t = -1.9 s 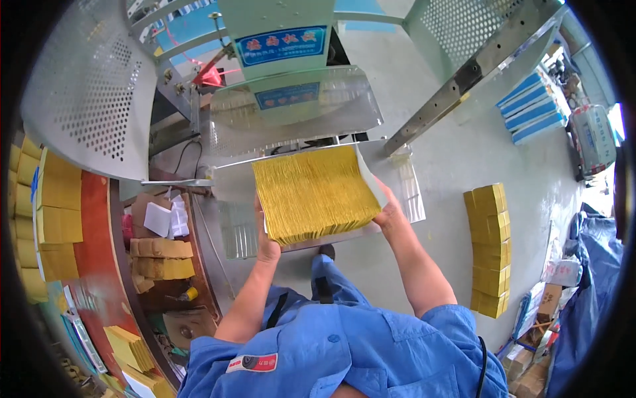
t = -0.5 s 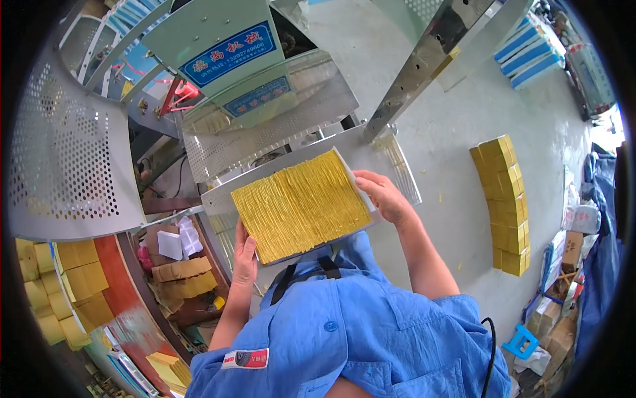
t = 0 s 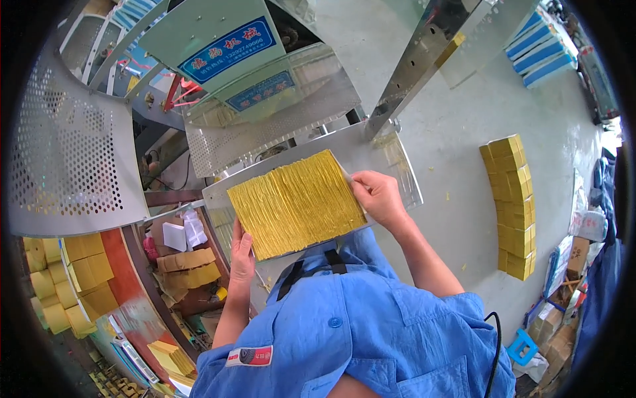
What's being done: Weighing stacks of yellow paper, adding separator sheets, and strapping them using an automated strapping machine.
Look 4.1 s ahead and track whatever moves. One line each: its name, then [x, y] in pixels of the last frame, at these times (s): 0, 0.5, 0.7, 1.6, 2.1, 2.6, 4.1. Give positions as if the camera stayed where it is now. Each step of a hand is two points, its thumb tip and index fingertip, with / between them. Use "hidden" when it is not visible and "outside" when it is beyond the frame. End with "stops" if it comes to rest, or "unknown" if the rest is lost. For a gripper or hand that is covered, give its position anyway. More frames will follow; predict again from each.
right hand: [355, 184]/[353, 182] [361, 183]/[360, 181] [360, 185]/[358, 182] [356, 196]/[359, 193] [355, 193]/[360, 194] [354, 198]/[357, 190] [354, 199]/[347, 184]

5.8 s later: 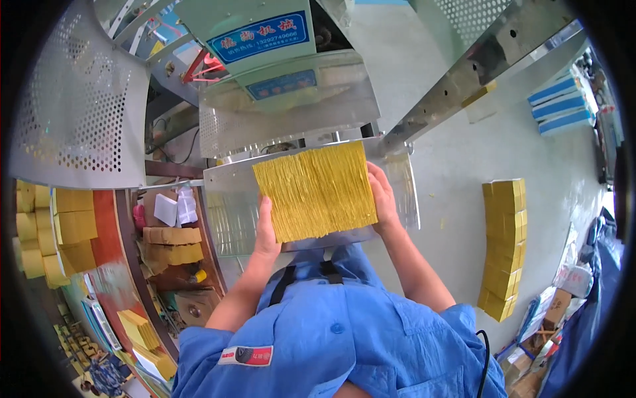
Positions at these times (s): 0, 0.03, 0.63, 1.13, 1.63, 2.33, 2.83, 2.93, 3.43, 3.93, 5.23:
stack of yellow paper: [316, 191] [317, 191] [317, 192] [321, 133] [323, 131] [322, 133] [332, 128] [330, 128] [325, 139] [318, 197] [497, 317]
left hand: [262, 201]/[277, 190] [263, 200]/[278, 189] [266, 199]/[275, 183] [277, 135]/[279, 122] [279, 134]/[279, 116] [275, 140]/[287, 132] [289, 130]/[305, 126] [287, 130]/[303, 126] [280, 150]/[292, 141] [282, 217]/[277, 219] [508, 295]/[500, 291]
right hand: [369, 178]/[360, 167] [369, 177]/[361, 168] [369, 182]/[363, 165] [375, 121]/[365, 115] [376, 123]/[365, 116] [373, 124]/[363, 114] [382, 122]/[368, 120] [381, 124]/[366, 122] [376, 132]/[364, 122] [370, 187]/[370, 186] [500, 339]/[500, 327]

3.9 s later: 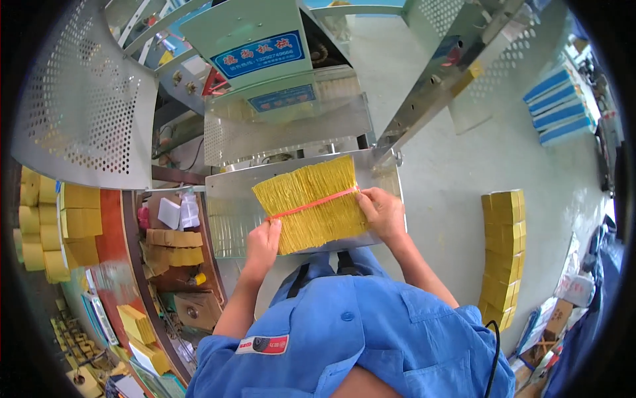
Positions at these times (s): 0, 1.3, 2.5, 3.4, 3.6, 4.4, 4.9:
stack of yellow paper: [311, 204] [489, 329] [527, 215] [521, 213] [533, 210] hidden hidden
left hand: [277, 221]/[273, 224] [499, 307]/[493, 303] [534, 206]/[526, 199] [523, 204]/[519, 195] [530, 209]/[530, 196] [542, 242]/[540, 232] [410, 384]/[404, 377]
right hand: [360, 197]/[362, 196] [491, 352]/[492, 339] [527, 229]/[524, 229] [522, 225]/[519, 226] [534, 226]/[531, 228] [574, 221]/[571, 198] [449, 359]/[418, 364]

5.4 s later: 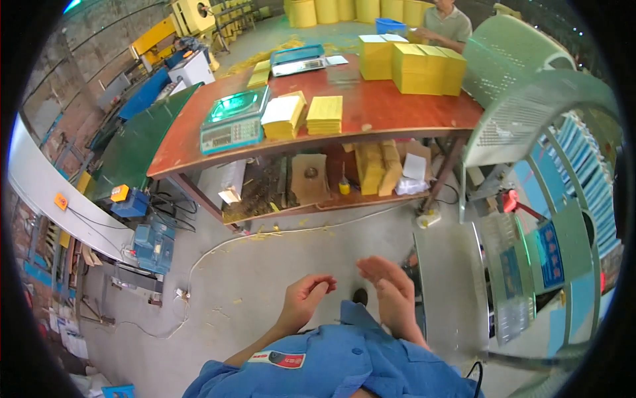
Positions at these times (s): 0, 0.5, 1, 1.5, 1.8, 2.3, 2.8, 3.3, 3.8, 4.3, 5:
left hand: [323, 285]/[332, 278] [289, 150]/[285, 134] [277, 126]/[279, 120] [274, 120]/[276, 120] [279, 108]/[280, 112] [279, 109]/[281, 112] [282, 111]/[283, 113] [282, 114]/[283, 112] [284, 112]/[285, 115] [281, 115]/[283, 114] [285, 107]/[284, 109]
right hand: [379, 287]/[373, 258] [331, 149]/[322, 139] [309, 121]/[303, 119] [295, 109]/[292, 109] [291, 108]/[287, 106] [293, 109]/[288, 108] [291, 110]/[289, 105] [293, 114]/[289, 110] [294, 116]/[290, 110] [289, 109]/[291, 107] [292, 106]/[299, 109]

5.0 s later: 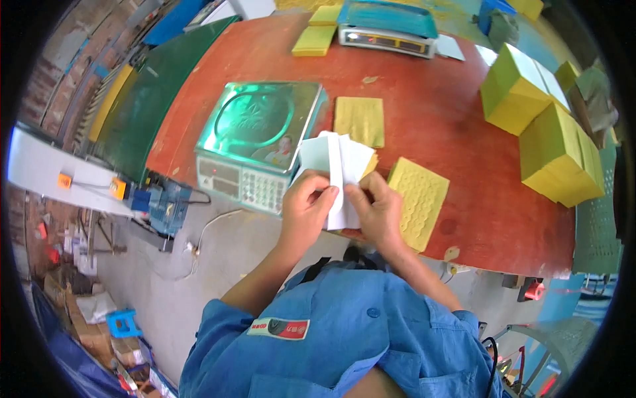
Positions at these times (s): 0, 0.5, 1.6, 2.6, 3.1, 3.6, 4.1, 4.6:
stack of yellow paper: [549, 149] [549, 149] [549, 149] [548, 154] [540, 193] [538, 226] [537, 227] [515, 222]
white separator sheet: [332, 177] [460, 144] [554, 130] [549, 142] [541, 185] [549, 206] [551, 207] [541, 217]
white separator sheet: [345, 177] [475, 162] [561, 185] [526, 189] [503, 241] [539, 280] [536, 273] [514, 250]
left hand: [334, 192]/[329, 194] [458, 183]/[456, 181] [546, 118]/[540, 124] [558, 134]/[558, 123] [553, 179]/[560, 167] [532, 188]/[549, 171] [525, 207]/[537, 197] [545, 211]/[555, 196]
right hand: [347, 189]/[359, 196] [459, 192]/[467, 193] [565, 203]/[563, 203] [533, 202]/[534, 194] [515, 244]/[514, 240] [552, 270]/[544, 268] [545, 271]/[543, 262] [517, 257]/[518, 238]

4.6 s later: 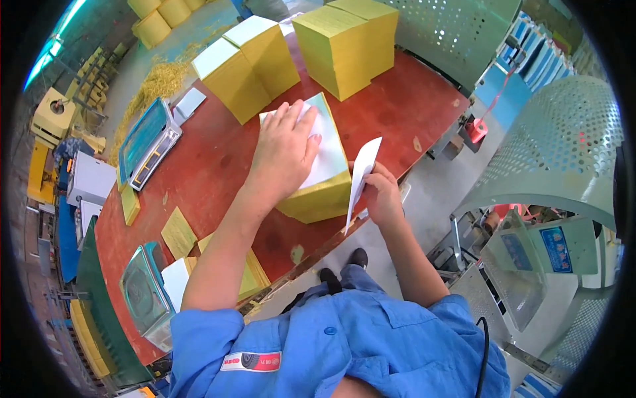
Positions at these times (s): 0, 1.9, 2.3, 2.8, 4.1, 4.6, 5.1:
stack of yellow paper: [313, 174] [404, 274] [473, 336] [465, 331] [475, 340] stops
white separator sheet: [316, 147] [330, 262] [451, 333] hidden hidden hidden hidden
white separator sheet: [361, 179] [462, 303] [488, 351] [482, 345] [493, 347] hidden hidden
left hand: [314, 138]/[313, 110] [330, 237]/[351, 224] [454, 330]/[469, 314] [445, 310]/[450, 297] [457, 327]/[461, 306] [454, 324]/[457, 304] [457, 322]/[459, 309]
right hand: [369, 179]/[354, 165] [453, 304]/[449, 288] [481, 352]/[483, 340] [477, 350]/[484, 335] [491, 356]/[492, 347] [493, 352]/[490, 344] [490, 350]/[489, 342]

